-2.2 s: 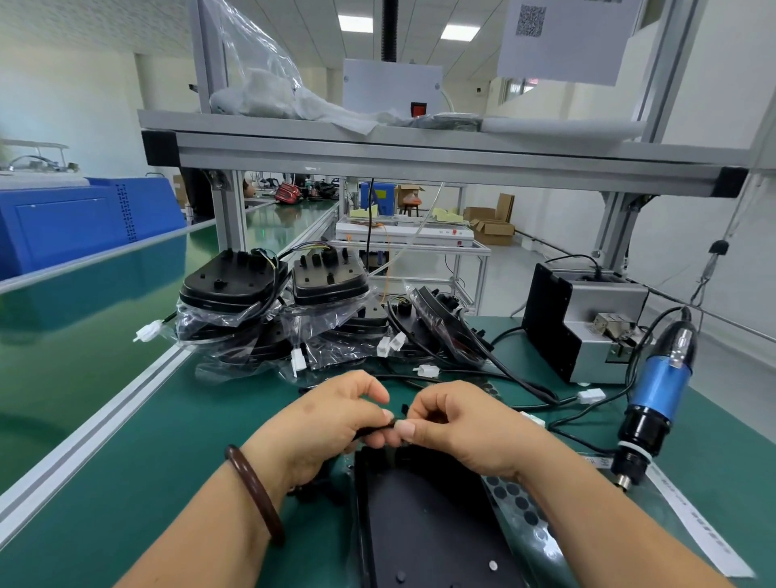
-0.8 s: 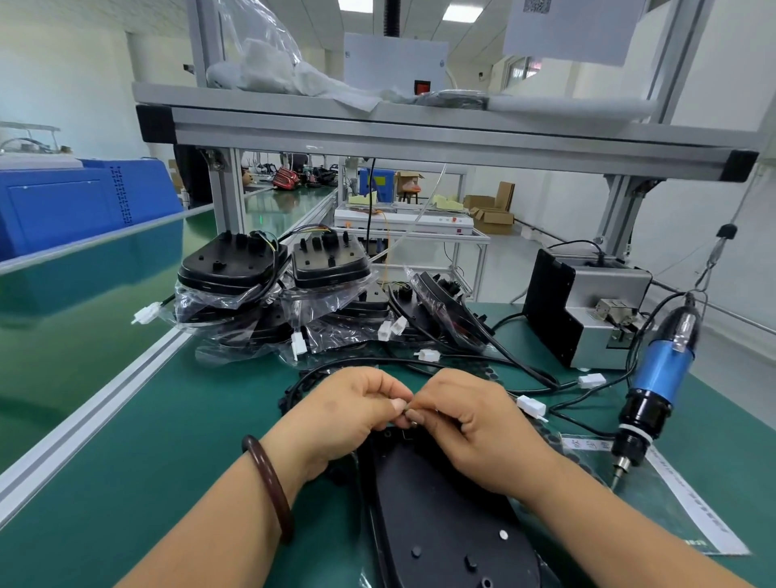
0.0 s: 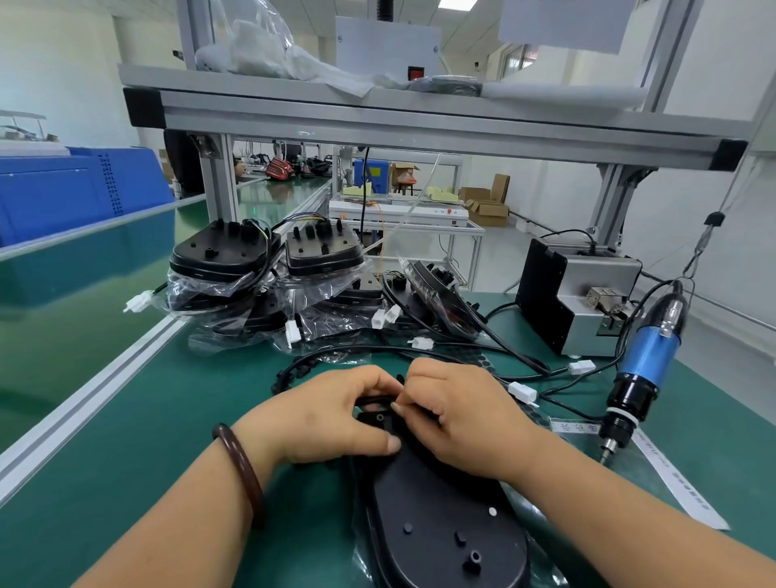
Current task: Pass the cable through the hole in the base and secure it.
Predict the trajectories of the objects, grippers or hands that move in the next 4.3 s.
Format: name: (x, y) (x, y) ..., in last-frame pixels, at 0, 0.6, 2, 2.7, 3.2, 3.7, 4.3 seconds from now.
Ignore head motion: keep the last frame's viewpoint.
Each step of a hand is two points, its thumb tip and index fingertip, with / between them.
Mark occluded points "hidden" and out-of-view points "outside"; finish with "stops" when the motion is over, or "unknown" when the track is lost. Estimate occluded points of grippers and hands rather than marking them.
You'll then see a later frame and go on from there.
black plastic base: (443, 500) (440, 502) (439, 500) (440, 502) (440, 495) (441, 495) (439, 479)
small black cable clamp: (393, 404) (400, 404) (399, 401) (400, 406) (399, 404) (405, 409) (412, 403)
left hand: (400, 442)/(410, 398) (406, 441)/(409, 396) (407, 440)/(406, 393) (407, 443)/(406, 400) (403, 437)/(411, 386) (403, 426)/(416, 393) (422, 405)/(412, 405)
right hand: (400, 405)/(410, 410) (410, 404)/(416, 411) (411, 398)/(411, 405) (411, 402)/(412, 412) (414, 408)/(405, 409) (423, 409)/(411, 403) (654, 280)/(649, 269)

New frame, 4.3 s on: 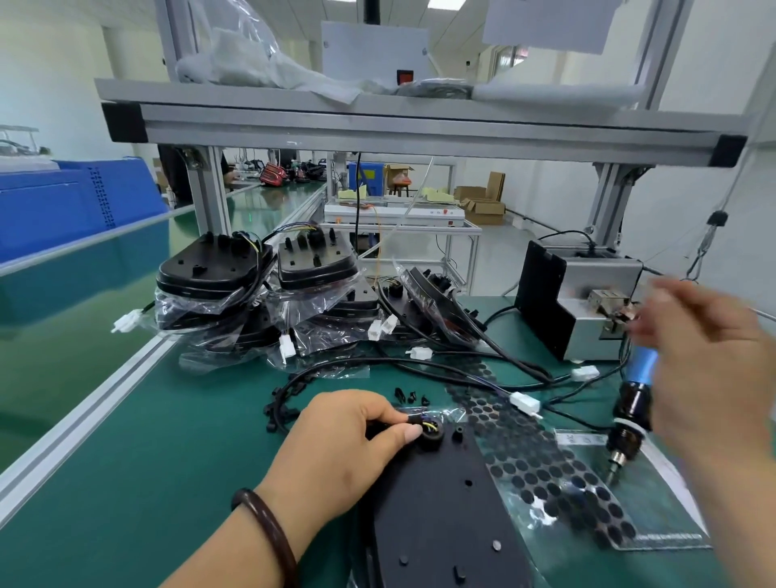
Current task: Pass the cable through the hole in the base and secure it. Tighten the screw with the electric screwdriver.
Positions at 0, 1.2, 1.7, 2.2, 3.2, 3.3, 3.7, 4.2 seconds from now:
blue and black electric screwdriver: (640, 376) (598, 288) (734, 314) (595, 305) (616, 289) (562, 281) (471, 268) (465, 268)
right hand: (659, 290)/(653, 278) (654, 240)/(576, 266) outside/(714, 282) (645, 243)/(566, 273) (671, 248)/(590, 265) (606, 241)/(537, 258) (489, 236)/(439, 264) (484, 238)/(437, 266)

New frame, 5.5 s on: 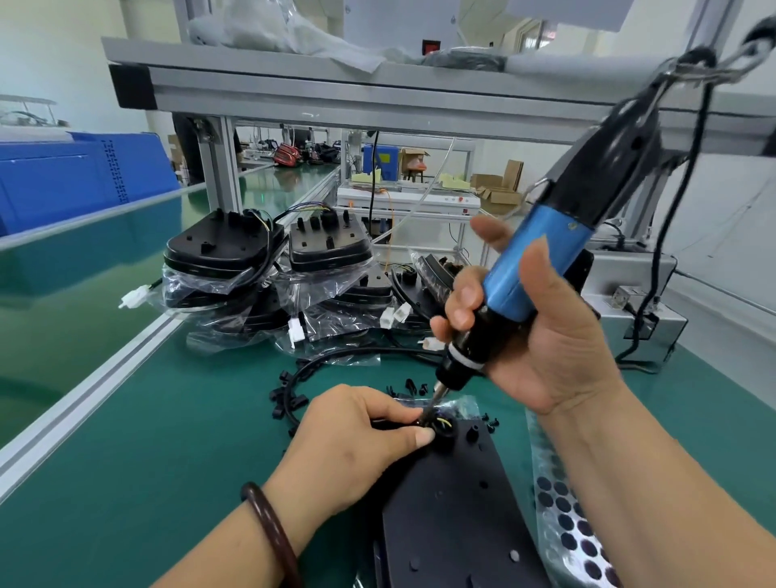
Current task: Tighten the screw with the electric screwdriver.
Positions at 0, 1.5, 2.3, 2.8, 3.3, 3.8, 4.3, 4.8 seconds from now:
blue and black electric screwdriver: (543, 252) (517, 249) (513, 250) (504, 254) (505, 254) (477, 246) stops
left hand: (434, 430)/(423, 419) (437, 435)/(424, 417) (447, 433)/(426, 410) (445, 431)/(424, 400) (438, 430)/(399, 380) (444, 434)/(421, 403) (446, 439)/(430, 406) (443, 437)/(433, 405)
right hand: (518, 254)/(460, 231) (476, 244)/(478, 239) (473, 245)/(476, 236) (475, 247)/(471, 233) (476, 250)/(473, 232) (434, 249)/(446, 242) (410, 248)/(439, 240) (410, 256)/(442, 243)

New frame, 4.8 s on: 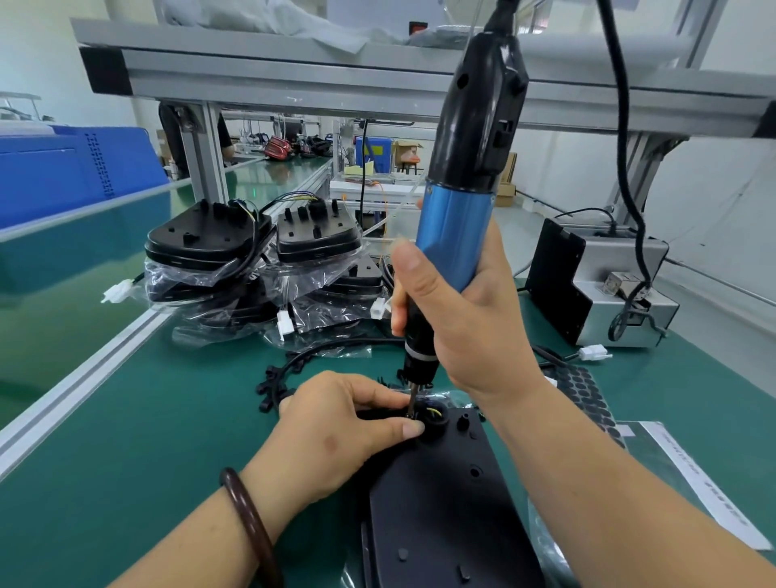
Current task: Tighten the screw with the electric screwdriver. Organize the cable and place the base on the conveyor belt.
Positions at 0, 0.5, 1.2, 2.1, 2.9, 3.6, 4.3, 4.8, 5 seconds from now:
blue and black electric screwdriver: (455, 228) (473, 232) (424, 234) (448, 242) (552, 168) (741, 349) (746, 366) (775, 366) (775, 366)
clear sheet of black adhesive dots: (588, 418) (588, 418) (588, 418) (588, 418) (588, 418) (588, 418) (588, 418) (588, 418) (604, 464)
left hand: (433, 427)/(422, 395) (420, 439)/(414, 406) (422, 435)/(416, 404) (423, 437)/(419, 405) (425, 438)/(422, 394) (423, 381)/(432, 396) (434, 392)/(421, 411) (536, 403)/(550, 394) unknown
right hand: (391, 240)/(425, 226) (429, 236)/(443, 233) (402, 257)/(428, 228) (396, 276)/(423, 247) (466, 216)/(498, 198) (698, 330)/(685, 329) (712, 319)/(681, 331) (646, 346)/(645, 305) (572, 437)/(553, 436)

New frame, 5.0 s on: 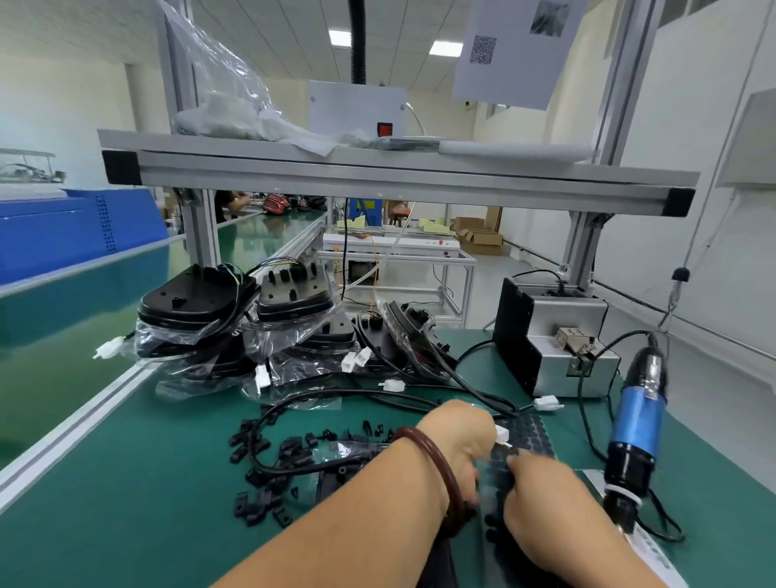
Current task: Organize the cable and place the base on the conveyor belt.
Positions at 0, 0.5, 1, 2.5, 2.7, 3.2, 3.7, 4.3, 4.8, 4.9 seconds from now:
black plastic base: (382, 539) (382, 539) (382, 539) (382, 539) (382, 539) (382, 539) (382, 539) outside (395, 586) (395, 583)
clear sheet of black adhesive dots: (509, 503) (523, 515) (527, 524) (497, 552) stops
black adhesive dot: hidden hidden hidden (513, 389) (505, 368) (498, 359) (415, 486) (417, 511) stops
right hand: (515, 483)/(501, 483) (499, 447)/(485, 439) (497, 431)/(493, 438) (518, 386)/(504, 391) (510, 366)/(496, 370) (496, 358)/(493, 369) (409, 497)/(422, 515) (411, 513)/(429, 539) (413, 515)/(424, 537) (411, 513)/(423, 536)

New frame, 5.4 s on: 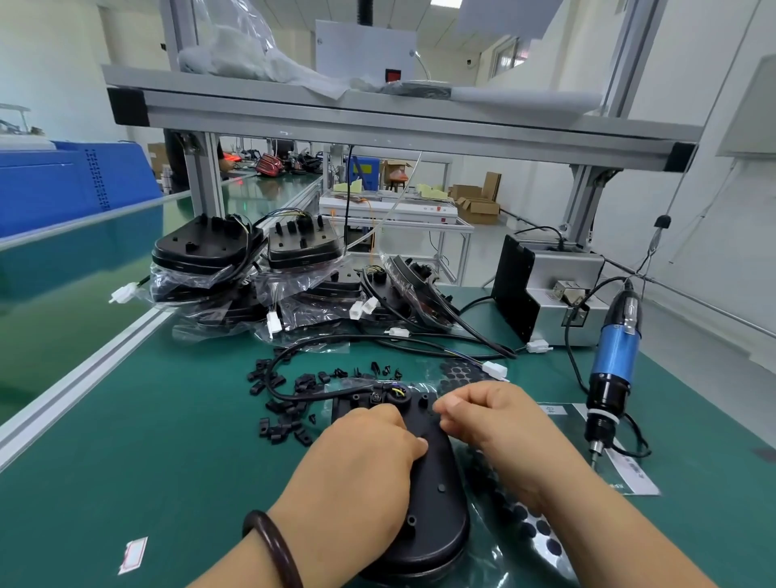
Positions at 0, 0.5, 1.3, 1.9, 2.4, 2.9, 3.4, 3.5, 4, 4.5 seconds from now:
black plastic base: (412, 480) (411, 481) (415, 477) (415, 476) (417, 476) (404, 479) (398, 465) (397, 467) stops
black cable with white connector: (342, 337) (342, 337) (342, 337) (342, 337) (342, 337) (342, 336) (339, 342) (338, 342) (346, 319) (318, 424)
left hand: (397, 450)/(427, 423) (382, 446)/(413, 425) (410, 421)/(424, 401) (419, 433)/(442, 403) (419, 437)/(439, 411) (415, 432)/(422, 424) (417, 438)/(414, 419) (419, 442)/(430, 421) (239, 293)/(262, 335) (306, 414)/(326, 412)
right hand: (440, 399)/(432, 411) (439, 419)/(427, 429) (439, 415)/(425, 423) (435, 410)/(428, 423) (434, 414)/(432, 429) (449, 333)/(439, 334) (423, 348)/(432, 358) (424, 344)/(428, 350) (466, 284)/(504, 316) (421, 389)/(447, 400)

